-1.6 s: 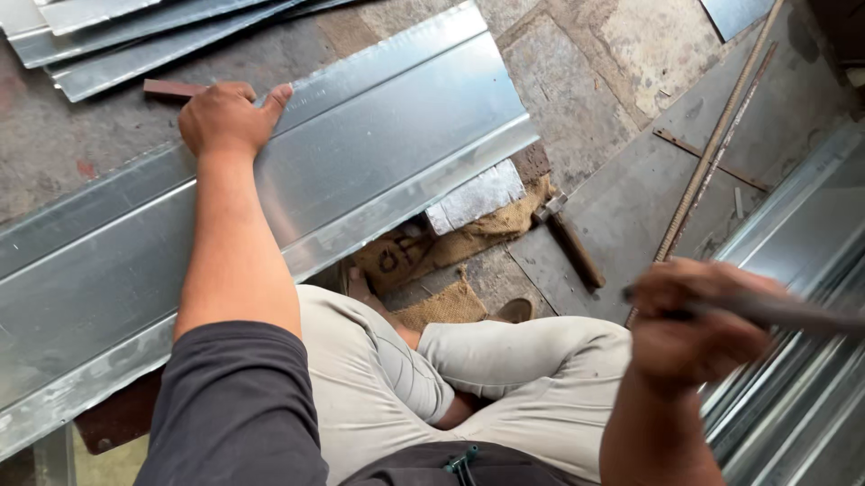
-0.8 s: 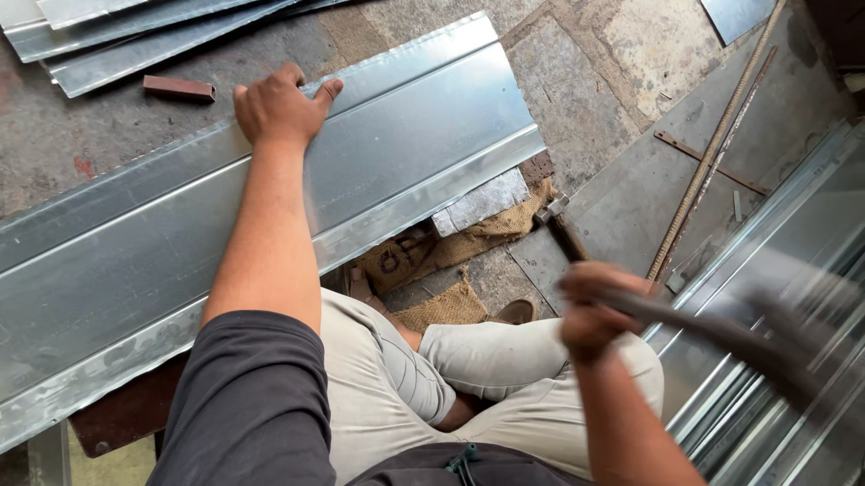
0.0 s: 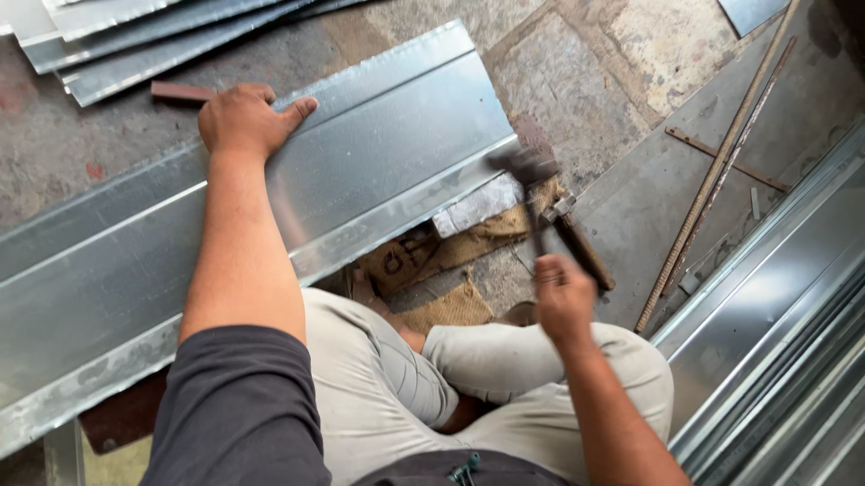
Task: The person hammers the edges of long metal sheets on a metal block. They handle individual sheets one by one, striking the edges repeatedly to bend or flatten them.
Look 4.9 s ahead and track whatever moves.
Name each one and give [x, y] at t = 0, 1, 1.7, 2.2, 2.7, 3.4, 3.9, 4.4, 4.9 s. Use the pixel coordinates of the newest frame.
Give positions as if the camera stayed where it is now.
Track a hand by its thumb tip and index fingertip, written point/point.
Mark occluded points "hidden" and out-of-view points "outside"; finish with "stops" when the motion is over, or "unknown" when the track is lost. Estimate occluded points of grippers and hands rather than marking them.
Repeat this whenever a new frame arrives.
long galvanized metal sheet: [250, 220] [249, 218] [235, 220] [244, 208] [246, 205] [249, 200] [253, 199] [253, 206] [250, 212]
ball-peen hammer with dark metal handle: [532, 216] [767, 341] [546, 213] [720, 325] [786, 313] [740, 257] [827, 218] [679, 153] [538, 191]
left hand: [315, 103]/[272, 101] [327, 91]/[290, 102] [327, 96]/[287, 105] [329, 98]/[285, 104] [328, 104]/[283, 106] [322, 103]/[276, 115] [319, 98]/[275, 110] stops
right hand: [542, 262]/[536, 274] [734, 353]/[694, 303] [550, 246]/[551, 246] [556, 270]/[550, 273] [769, 334]/[729, 287] [648, 252]/[626, 251] [776, 247]/[758, 206] [644, 215]/[642, 209] [550, 202]/[554, 192]

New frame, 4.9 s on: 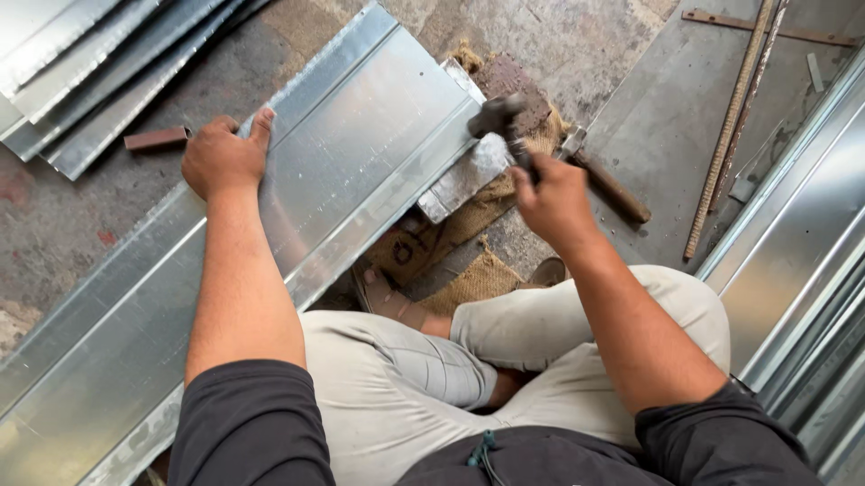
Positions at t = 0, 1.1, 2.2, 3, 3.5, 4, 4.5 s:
long galvanized metal sheet: [250, 246] [262, 230] [280, 235] [257, 261] [255, 242] [249, 248] [233, 251]
ball-peen hammer with dark metal handle: [518, 151] [590, 141] [569, 157] [521, 160] [498, 175] [644, 184] [701, 200]
left hand: [274, 113]/[238, 137] [244, 128]/[203, 162] [258, 129]/[218, 165] [259, 121]/[227, 161] [256, 111]/[226, 149] [239, 154]/[203, 180] [233, 140]/[201, 173]
right hand: [533, 160]/[535, 147] [561, 153]/[565, 149] [565, 193]/[561, 173] [524, 187]/[522, 181] [525, 190]/[522, 188] [556, 198]/[556, 180] [680, 210]/[664, 178]

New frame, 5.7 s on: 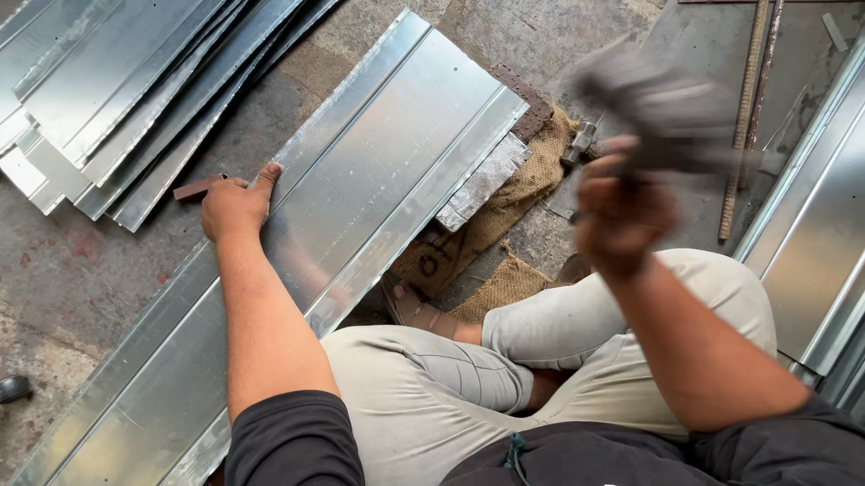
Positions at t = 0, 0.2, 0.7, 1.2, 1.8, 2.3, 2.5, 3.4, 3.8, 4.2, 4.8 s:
long galvanized metal sheet: [291, 257] [286, 258] [283, 260] [279, 260] [292, 248] [292, 248] [293, 243] [287, 248] [292, 234] [300, 234] [304, 229]
ball-peen hammer with dark metal handle: [655, 142] [528, 161] [504, 188] [581, 181] [634, 173] [742, 159] [504, 180] [727, 101] [530, 140] [516, 178] [515, 179]
left hand: [282, 165]/[257, 201] [276, 173]/[243, 192] [249, 193]/[228, 226] [253, 187]/[234, 223] [269, 173]/[235, 187] [267, 183]/[237, 209] [268, 181]/[238, 210] [258, 195]/[225, 209] [250, 187]/[226, 221] [257, 183]/[231, 204] [258, 183]/[224, 204]
right hand: [586, 183]/[586, 155] [530, 186]/[531, 179] [502, 206]/[502, 196] [526, 200]/[523, 180] [580, 193]/[575, 176] [690, 191]/[700, 151] [525, 194]/[527, 173] [674, 178]/[659, 133] [531, 170]/[532, 158] [518, 195]/[522, 179] [524, 197]/[526, 187]

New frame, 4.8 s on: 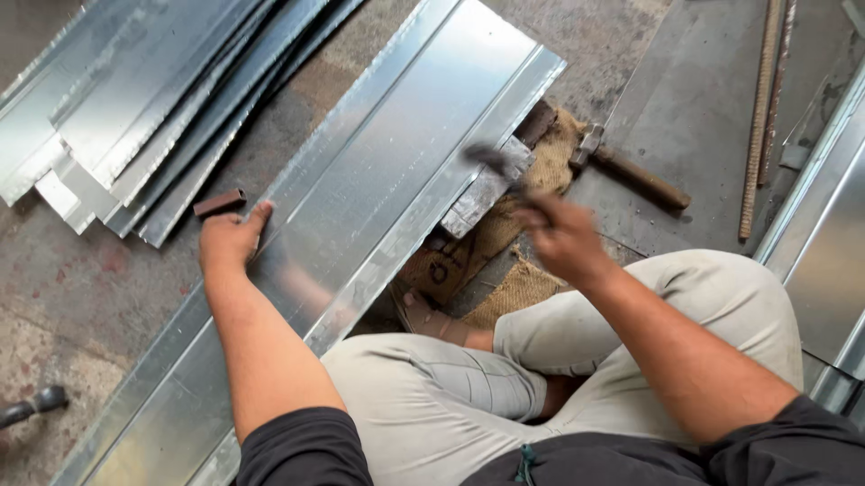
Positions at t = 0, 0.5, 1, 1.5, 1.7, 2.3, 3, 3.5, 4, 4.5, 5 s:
ball-peen hammer with dark metal handle: [516, 186] [697, 194] [725, 144] [623, 111] [615, 197] [526, 192] [508, 200] [522, 190] [723, 219] [685, 149] [636, 150]
left hand: [271, 202]/[242, 224] [272, 205]/[252, 233] [274, 199]/[258, 232] [274, 196]/[259, 229] [278, 192]/[263, 224] [273, 207]/[253, 231] [278, 204]/[256, 222] [264, 213]/[251, 240] [267, 202]/[257, 235] stops
right hand: [527, 204]/[529, 193] [636, 213]/[613, 204] [659, 211]/[650, 163] [617, 184]/[607, 160] [545, 217]/[547, 189] [537, 216]/[538, 194] [511, 216]/[516, 219] [521, 217]/[525, 210] [662, 253]/[644, 212] [655, 228]/[616, 200] [617, 223]/[596, 211]

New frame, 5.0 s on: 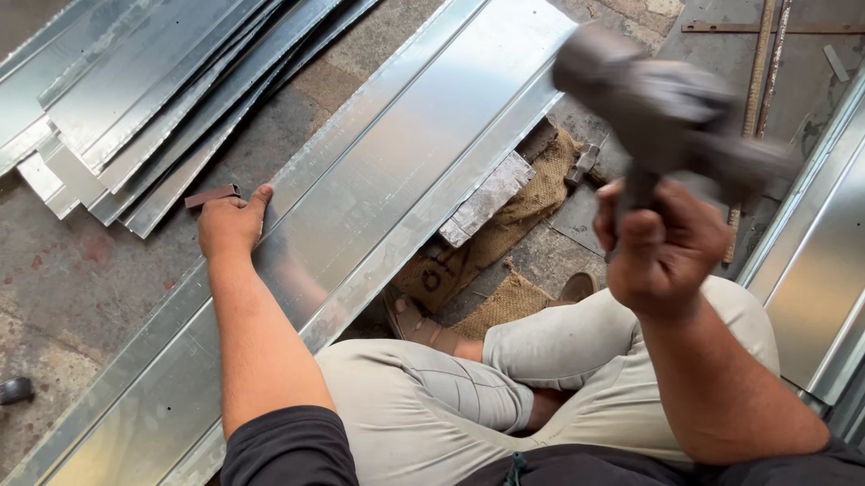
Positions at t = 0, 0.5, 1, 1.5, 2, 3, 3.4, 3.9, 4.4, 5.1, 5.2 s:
ball-peen hammer with dark metal handle: [649, 162] [667, 124] [532, 172] [519, 202] [518, 195] [730, 198] [582, 162] [548, 148] [523, 195] [584, 126] [727, 119]
left hand: [271, 191]/[259, 223] [264, 208]/[240, 236] [262, 202]/[241, 237] [269, 198]/[249, 228] [268, 199]/[247, 233] [273, 196]/[253, 232] [273, 194]/[250, 226] [271, 184]/[250, 221] [274, 183]/[244, 212] [278, 177]/[257, 212] [281, 177]/[259, 210]
right hand: [628, 230]/[605, 220] [664, 190]/[635, 186] [544, 200]/[543, 198] [526, 219]/[527, 220] [537, 211]/[543, 212] [664, 248]/[635, 207] [594, 210]/[586, 198] [554, 187]/[550, 201] [530, 216]/[534, 220] [597, 178]/[583, 188] [697, 184]/[659, 166]

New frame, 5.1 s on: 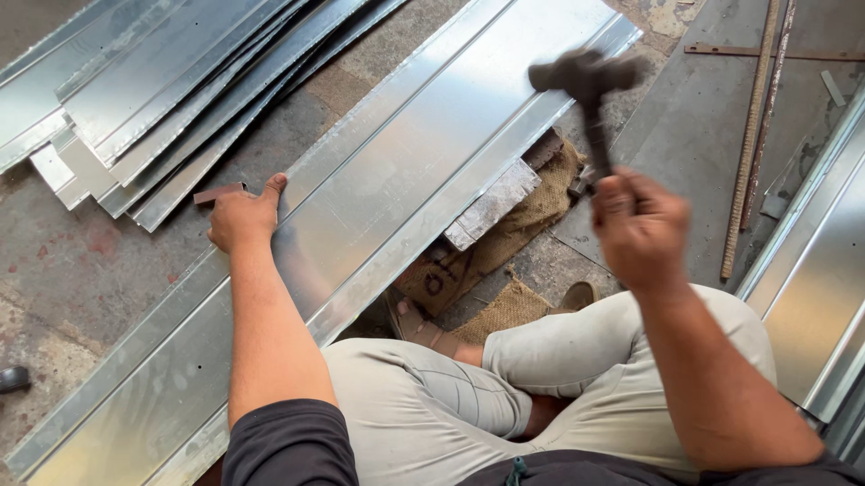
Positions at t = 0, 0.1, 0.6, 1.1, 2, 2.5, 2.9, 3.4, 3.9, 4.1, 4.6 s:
long galvanized metal sheet: [335, 229] [338, 222] [334, 227] [342, 221] stops
ball-peen hammer with dark metal handle: [595, 132] [737, 129] [569, 146] [541, 186] [747, 231] [753, 206] [563, 151] [517, 209] [515, 224] [528, 186] [498, 224]
left hand: [285, 172]/[262, 206] [287, 172]/[264, 205] [284, 176]/[261, 206] [301, 195]/[266, 197] [307, 178]/[268, 185] [311, 174]/[275, 183] [309, 176]/[274, 187] [310, 165]/[277, 179] [314, 162]/[284, 178] [311, 161]/[283, 178] [306, 161]/[281, 178]
right hand: [606, 183]/[590, 193] [706, 190]/[669, 173] [583, 198]/[577, 187] [553, 218]/[551, 219] [683, 262]/[660, 221] [713, 243]/[693, 207] [568, 199]/[566, 213] [533, 234]/[537, 233] [521, 252]/[525, 252] [545, 228]/[544, 227] [512, 251]/[519, 261]

